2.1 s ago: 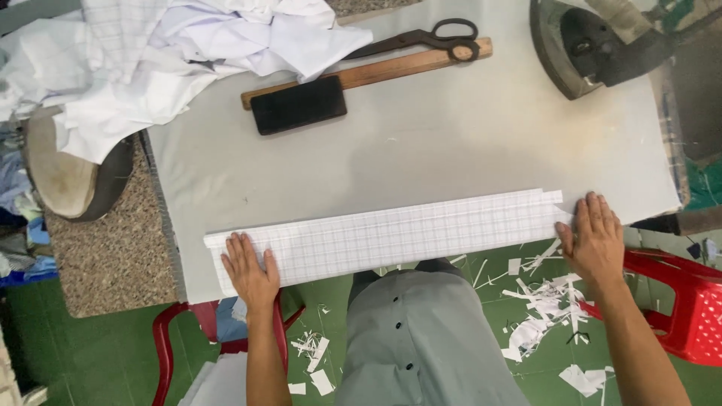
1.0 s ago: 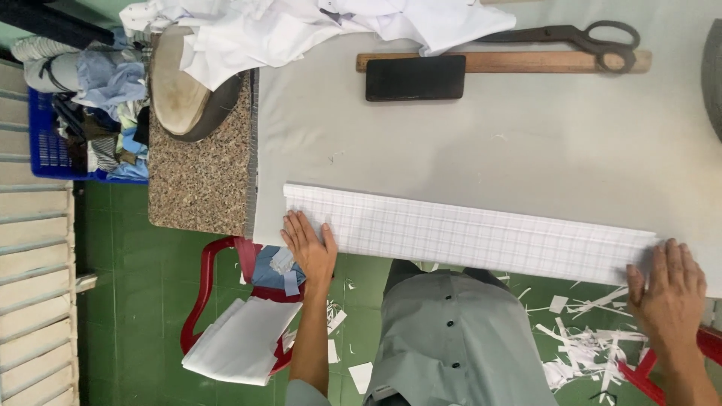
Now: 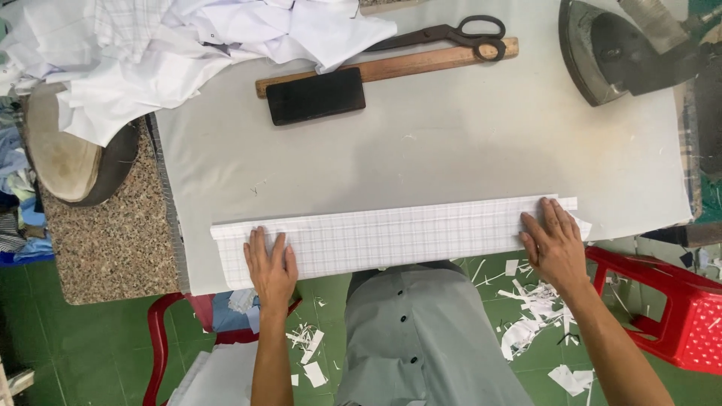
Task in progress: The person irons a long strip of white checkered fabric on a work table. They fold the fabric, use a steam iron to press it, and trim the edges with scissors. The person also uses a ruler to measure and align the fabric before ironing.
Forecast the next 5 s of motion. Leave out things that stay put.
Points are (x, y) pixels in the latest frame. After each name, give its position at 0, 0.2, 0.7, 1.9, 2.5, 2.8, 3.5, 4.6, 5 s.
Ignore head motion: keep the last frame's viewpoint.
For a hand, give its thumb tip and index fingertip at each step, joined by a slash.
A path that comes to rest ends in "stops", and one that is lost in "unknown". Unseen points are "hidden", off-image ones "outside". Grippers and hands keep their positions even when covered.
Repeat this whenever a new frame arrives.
white checkered fabric strip: (397, 236) (396, 233) (410, 224) (396, 221) (378, 222) (364, 222) (352, 223) (340, 224) (335, 226)
steam iron with hoses: (624, 52) (624, 52) (624, 52) (622, 57) (536, 157) (515, 154) (491, 156) (455, 157) (444, 158)
left hand: (286, 247)/(283, 234) (279, 230)/(274, 220) (280, 215)/(260, 190) (445, 217)/(422, 203) (456, 209)/(429, 189) (454, 208)/(430, 188) (440, 209)/(416, 190) (418, 208)/(394, 193) (411, 210)/(387, 195)
right hand: (522, 236)/(523, 216) (527, 217)/(532, 195) (600, 128)/(616, 105) (623, 35)/(624, 19) (529, 198)/(509, 167) (509, 197)/(492, 162) (480, 199)/(471, 161) (441, 196)/(443, 162) (432, 196)/(433, 162)

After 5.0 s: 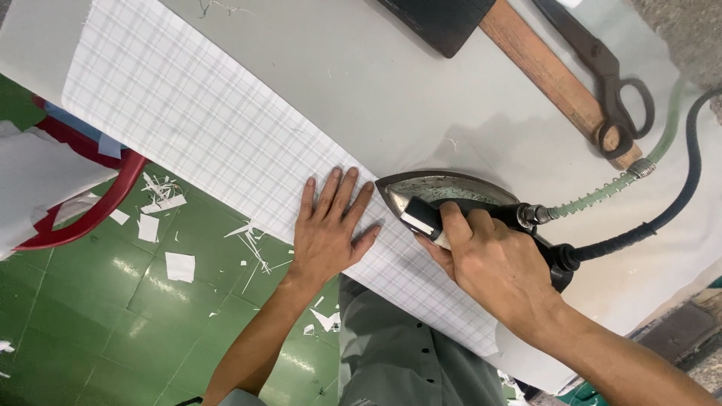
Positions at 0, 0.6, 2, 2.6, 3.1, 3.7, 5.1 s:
white checkered fabric strip: (282, 167) (275, 165) (348, 218) (362, 226) (349, 229) (355, 235) (346, 231)
steam iron with hoses: (472, 219) (452, 197) (621, 228) stops
black rectangular block: (440, 18) (440, 18) (471, 147) outside stops
left hand: (381, 223)/(371, 184) (378, 221)/(360, 181) (429, 163)/(450, 116) (352, 132)/(372, 108) (262, 135)/(282, 137) (264, 132)/(282, 136) (270, 138)/(270, 115)
right hand: (419, 243)/(457, 210) (398, 219)/(434, 181) (624, 270)/(685, 253) (500, 282)/(510, 268) (501, 317)/(496, 310) (513, 334)/(540, 337) (456, 312)/(468, 308)

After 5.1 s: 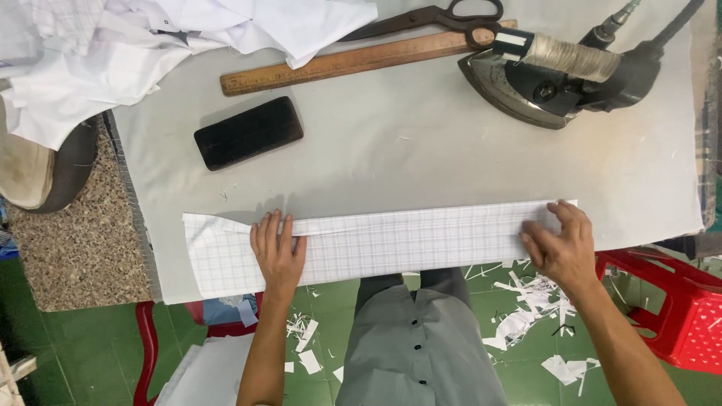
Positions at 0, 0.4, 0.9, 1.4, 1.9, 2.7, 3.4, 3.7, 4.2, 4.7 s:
white checkered fabric strip: (381, 244) (388, 234) (366, 231) (354, 239) (343, 235) (334, 236) (327, 237) (327, 238) (342, 238) (344, 238)
steam iron with hoses: (549, 81) (549, 81) (543, 78) (531, 166) (520, 166) (476, 169) (455, 168) (441, 166) (506, 124) (532, 168)
left hand: (300, 229)/(289, 218) (307, 224)/(286, 213) (427, 225)/(400, 207) (437, 222)/(407, 199) (440, 220)/(407, 196) (427, 219)/(397, 199) (418, 218)/(386, 199) (417, 217)/(382, 200) (438, 219)/(406, 202) (455, 216)/(424, 194)
right hand: (522, 236)/(529, 225) (572, 173)/(586, 155) (527, 67)/(519, 34) (525, 204)/(505, 166) (510, 210)/(495, 172) (460, 212)/(454, 172) (440, 200)/(431, 173) (424, 197)/(416, 170) (490, 137)/(496, 100) (518, 207)/(510, 169)

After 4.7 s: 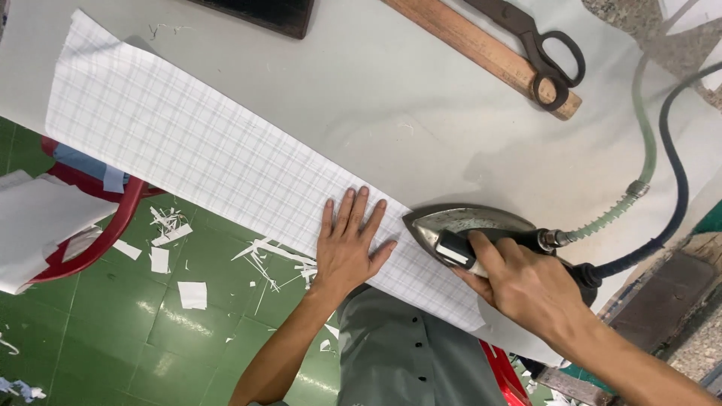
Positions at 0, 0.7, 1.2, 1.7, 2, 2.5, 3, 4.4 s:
white checkered fabric strip: (273, 183) (260, 177) (255, 173) (253, 170) (255, 171) (294, 196) (294, 196) (320, 196)
steam iron with hoses: (492, 246) (443, 199) (432, 194) (431, 188) (417, 179) (508, 191) (555, 197) (400, 107)
black rectangular block: (259, 11) (259, 11) (259, 11) (259, 11) (259, 11) outside (311, 96) (415, 239)
left hand: (396, 239)/(384, 199) (384, 233)/(364, 195) (354, 208)/(338, 170) (354, 208)/(344, 174) (354, 207)/(343, 173) (284, 50)/outside (363, 125)/(369, 63) (111, 161)/(104, 149)
right hand: (459, 274)/(478, 236) (415, 220)/(423, 188) (403, 221)/(409, 187) (401, 216)/(411, 183) (388, 205)/(400, 170) (498, 203)/(523, 163) (547, 193)/(578, 170) (387, 90)/(425, 64)

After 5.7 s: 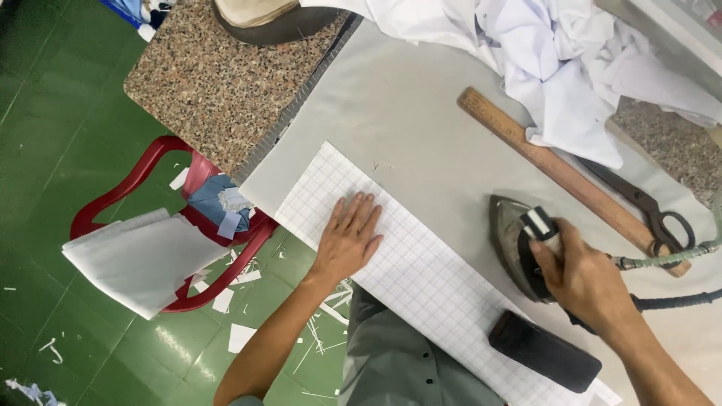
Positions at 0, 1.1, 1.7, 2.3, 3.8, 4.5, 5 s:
white checkered fabric strip: (440, 282) (414, 274) (414, 272) (398, 260) (391, 244) (392, 244) (399, 253)
steam iron with hoses: (539, 250) (459, 234) (459, 238) (444, 230) (422, 202) stops
left hand: (383, 234)/(379, 205) (387, 227)/(387, 196) (384, 225)/(385, 195) (385, 226)/(385, 193) (320, 185)/(309, 163) (323, 191)/(316, 179) (351, 205)/(348, 176)
right hand: (536, 247)/(554, 223) (428, 252)/(452, 229) (463, 287)/(467, 241) (416, 248)/(443, 228) (394, 216)/(414, 196) stops

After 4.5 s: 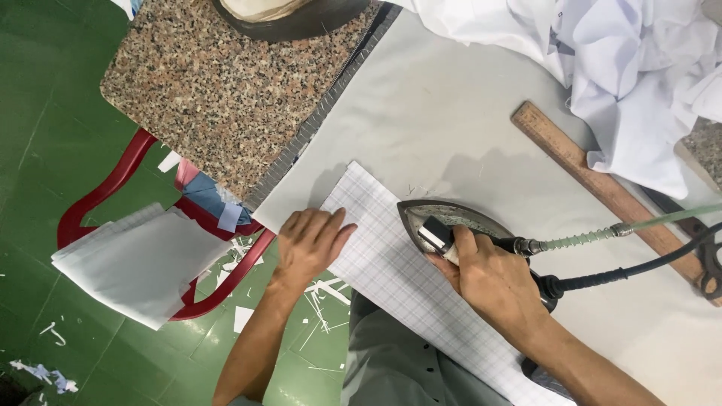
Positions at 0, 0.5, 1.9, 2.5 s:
steam iron with hoses: (472, 244) (472, 245) (454, 229) (445, 219)
left hand: (352, 224)/(344, 211) (383, 237)/(379, 203) (380, 221)/(374, 182) (374, 216)/(367, 177)
right hand: (436, 259)/(460, 233) (431, 260)/(459, 230) (423, 246)/(447, 218) (412, 236)/(435, 207)

